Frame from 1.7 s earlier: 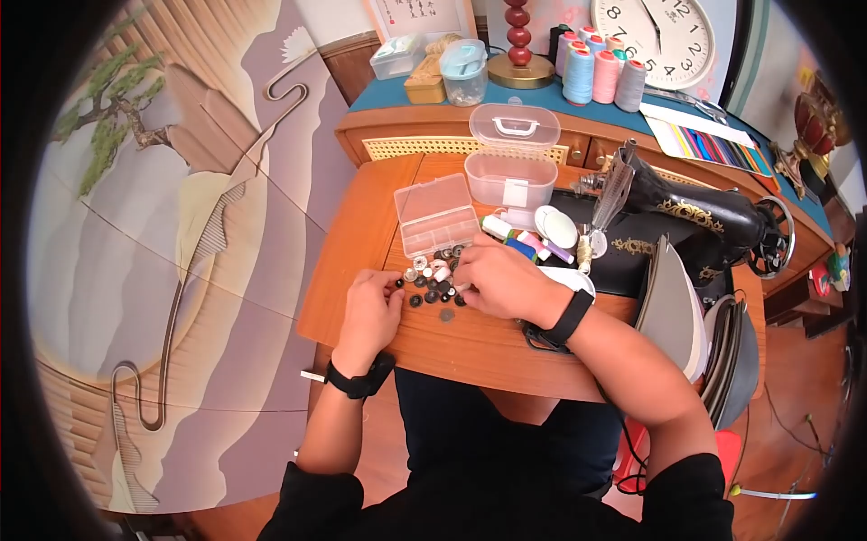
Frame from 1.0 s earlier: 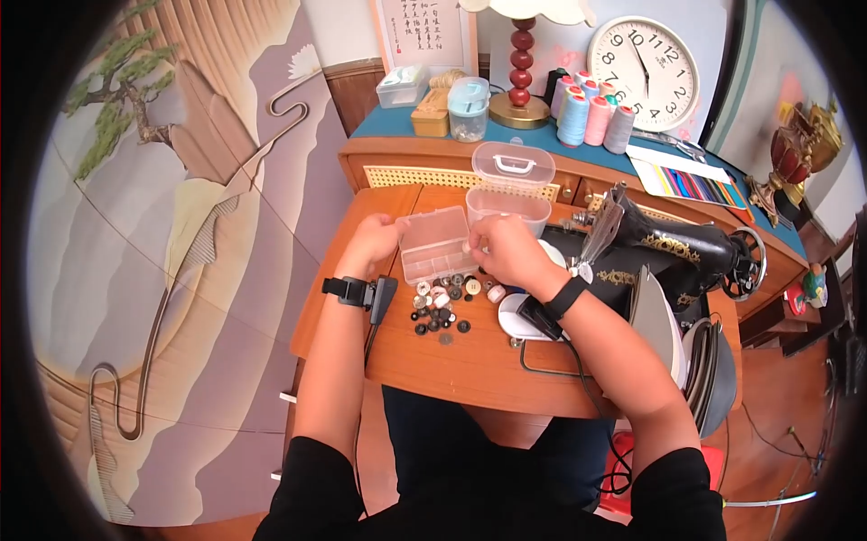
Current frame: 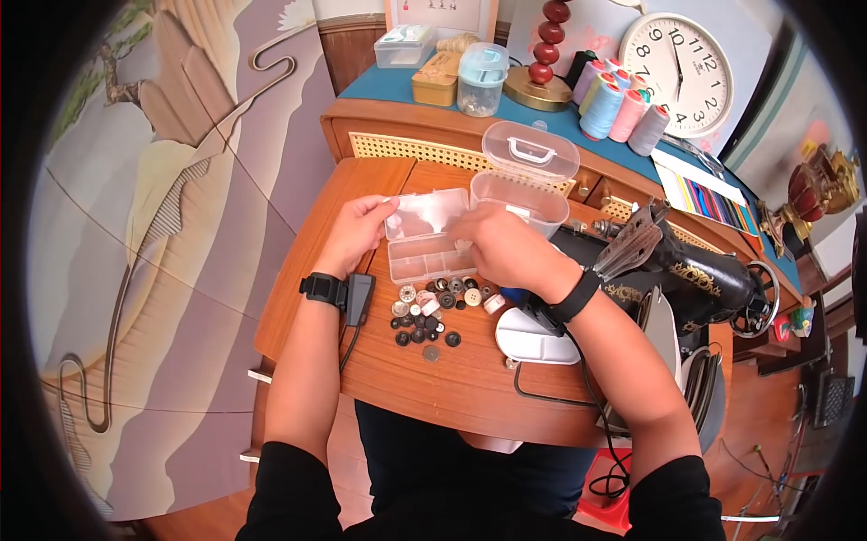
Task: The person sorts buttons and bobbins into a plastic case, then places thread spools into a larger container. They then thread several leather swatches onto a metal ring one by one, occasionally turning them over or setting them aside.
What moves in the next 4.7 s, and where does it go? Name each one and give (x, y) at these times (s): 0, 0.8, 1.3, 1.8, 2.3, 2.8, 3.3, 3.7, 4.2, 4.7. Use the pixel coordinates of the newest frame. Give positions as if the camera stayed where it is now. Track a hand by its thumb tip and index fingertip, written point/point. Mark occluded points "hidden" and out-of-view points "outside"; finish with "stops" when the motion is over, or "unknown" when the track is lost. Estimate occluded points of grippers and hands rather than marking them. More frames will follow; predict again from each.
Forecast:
white thread bobbin: (494, 303) hidden hidden hidden hidden (478, 287) (462, 241) (456, 230) (449, 224) (450, 220)
left hand: (396, 199)/(402, 211) (394, 199)/(399, 213) (394, 202)/(400, 214) (394, 201)/(398, 215) (393, 200)/(395, 215) (397, 200)/(397, 206) (433, 218)/(437, 218) (444, 232)/(449, 225) (426, 217)/(432, 210) (427, 219)/(434, 215)
right hand: (477, 246)/(456, 240) (472, 291)/(465, 283) (457, 302)/(451, 300) (462, 301)/(451, 298) (501, 301)/(499, 295) (491, 296)/(489, 287) (468, 253)/(471, 241) (462, 243)/(464, 229) (467, 237)/(467, 223) (465, 228)/(464, 218)

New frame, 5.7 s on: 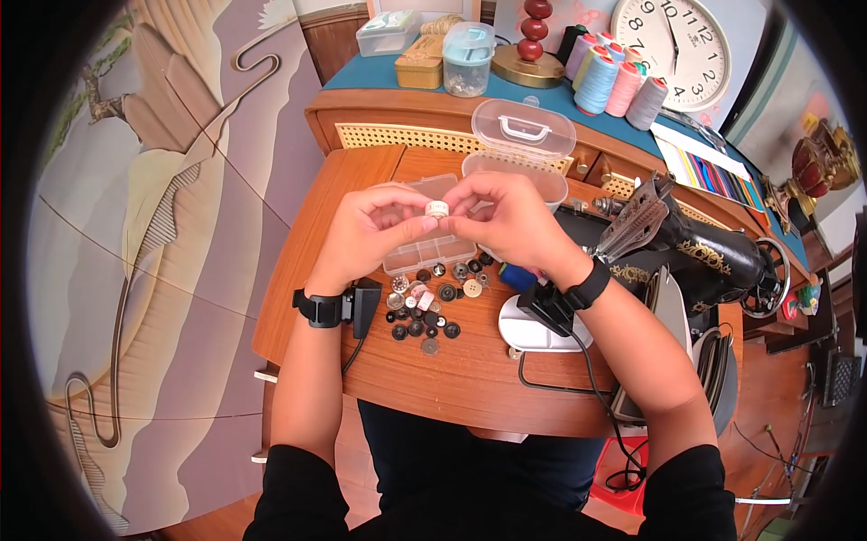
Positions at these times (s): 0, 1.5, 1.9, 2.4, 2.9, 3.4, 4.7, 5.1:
white thread bobbin: (436, 210) (436, 206) (432, 219) (454, 225) (443, 232) stops
pale pink thread bobbin: (425, 300) (425, 300) (425, 300) (425, 300) (425, 300) (426, 300) (435, 257) (450, 226)
left hand: (429, 227)/(434, 206) (433, 218)/(433, 201) (432, 225)/(427, 215) (443, 229)/(430, 219) (385, 196)/(387, 196) (373, 177)/(376, 185) (375, 172)/(371, 172) (452, 239)/(456, 206)
right hand: (450, 224)/(446, 206) (444, 221)/(451, 212) (469, 227)/(467, 217) (483, 235)/(473, 228) (484, 240)/(474, 234) (439, 304)/(430, 297) (442, 266)/(444, 253) (455, 236)/(459, 224)

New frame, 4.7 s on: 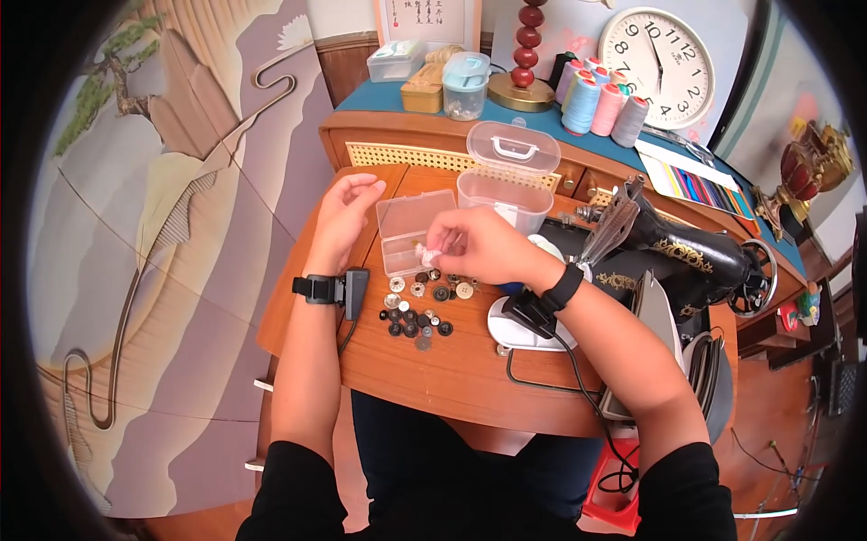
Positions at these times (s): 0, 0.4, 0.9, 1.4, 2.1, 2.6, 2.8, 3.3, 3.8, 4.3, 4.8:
pale pink thread bobbin: (429, 257) (444, 231) (456, 181) (455, 178) (446, 184) (445, 196) (447, 189) (445, 190) (440, 200) (423, 245) (424, 246)
left hand: (379, 183)/(376, 184) (444, 241)/(449, 212) (454, 183)/(457, 167) (447, 193)/(447, 179) (438, 196)/(436, 187) (440, 202)/(440, 188) (442, 199)/(440, 185) (434, 199)/(436, 187) (435, 206)/(435, 198) (418, 245)/(410, 241) (392, 177)/(390, 181)
right hand: (435, 263)/(437, 252) (448, 238)/(451, 228) (460, 189)/(463, 168) (460, 187)/(458, 163) (458, 194)/(457, 178) (452, 208)/(452, 190) (455, 198)/(460, 183) (450, 203)/(454, 192) (454, 202)/(450, 190) (459, 245)/(453, 240) (456, 246)/(449, 242)

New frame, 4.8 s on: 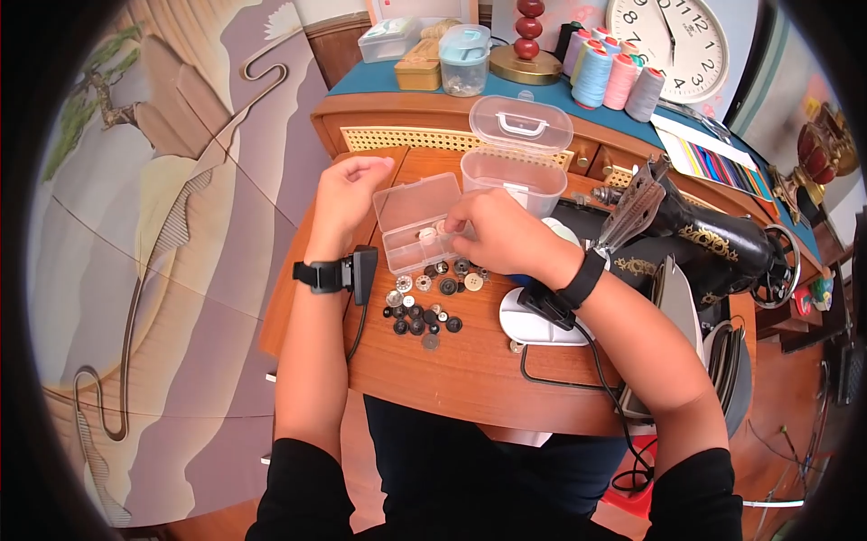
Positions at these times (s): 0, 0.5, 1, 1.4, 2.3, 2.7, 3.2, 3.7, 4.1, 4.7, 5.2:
metal bobbin with white thread: (404, 283) (404, 283) (404, 283) (404, 266) (406, 229) (407, 239) (410, 241) stops
small silver metal bobbin: (424, 283) (424, 283) (424, 283) (424, 283) (424, 283) (424, 283) (424, 283) (424, 283) (424, 283) (431, 278) (434, 229)
left hand: (388, 162)/(387, 167) (366, 175)/(374, 184) (368, 175)/(374, 182) (372, 177)/(377, 184) (379, 187)/(382, 184) stops
right hand: (461, 235)/(454, 231) (432, 300)/(423, 290) (426, 292)/(421, 287) (412, 293)/(410, 288) (418, 235)/(414, 227) (420, 242)/(412, 235) (429, 255)/(395, 242) (443, 222)/(424, 219) (438, 283)/(430, 280) (442, 281)/(435, 277) (447, 225)/(439, 222)

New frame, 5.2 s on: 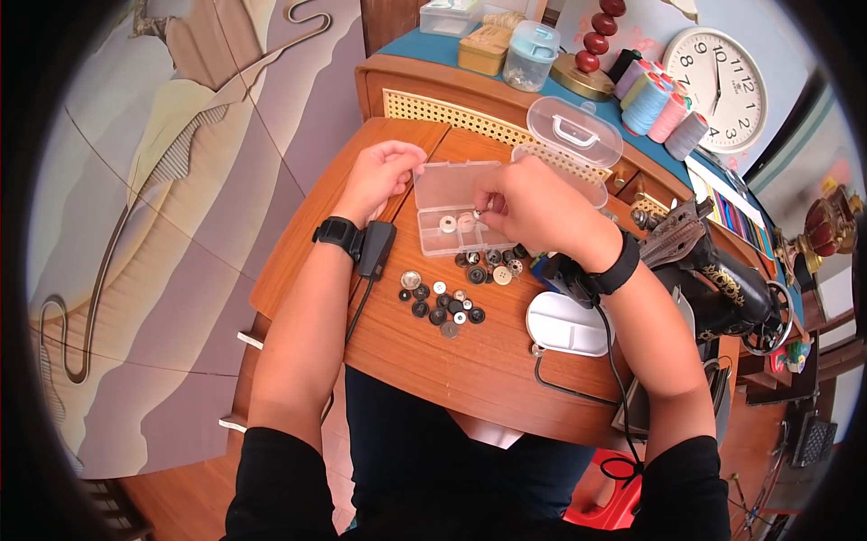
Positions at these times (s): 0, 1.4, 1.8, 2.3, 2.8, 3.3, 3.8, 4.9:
small silver metal bobbin: (478, 214) (427, 221) stops
dark gray round button: hidden hidden hidden hidden (503, 270) (470, 236) stops
right hand: (496, 212)/(489, 208) (459, 219)/(432, 223) (470, 223)/(442, 225) (491, 288)/(482, 278) (508, 277)/(502, 264) (480, 244)/(481, 238) (508, 245)/(497, 234) (463, 234)/(458, 222)

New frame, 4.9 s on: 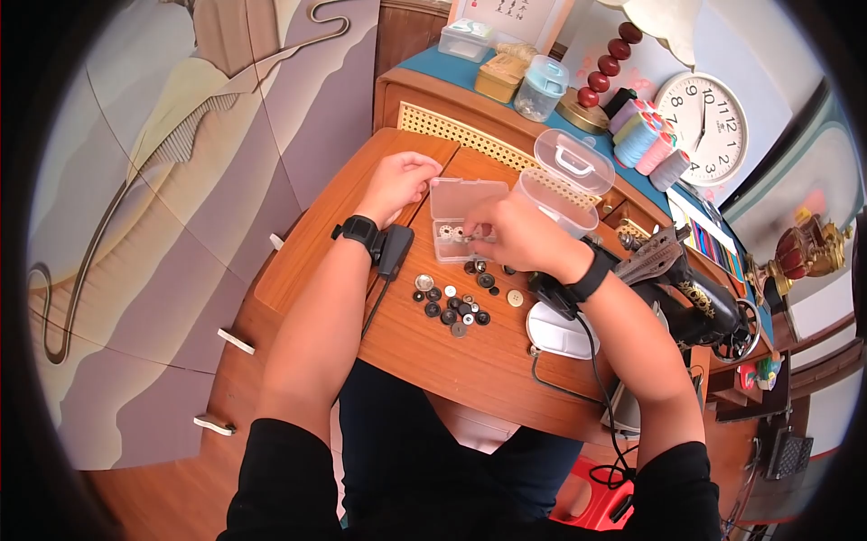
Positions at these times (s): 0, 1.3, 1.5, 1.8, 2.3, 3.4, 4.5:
dark brown round button: (485, 280) (485, 280) (486, 276) (489, 269) (518, 226) (496, 224) (461, 229)
right hand: (477, 244)/(473, 233) (510, 274)/(500, 267) (502, 291)/(498, 285) (507, 276)/(496, 270) (524, 234)/(517, 226) (510, 227)/(503, 221) (476, 227)/(463, 226)

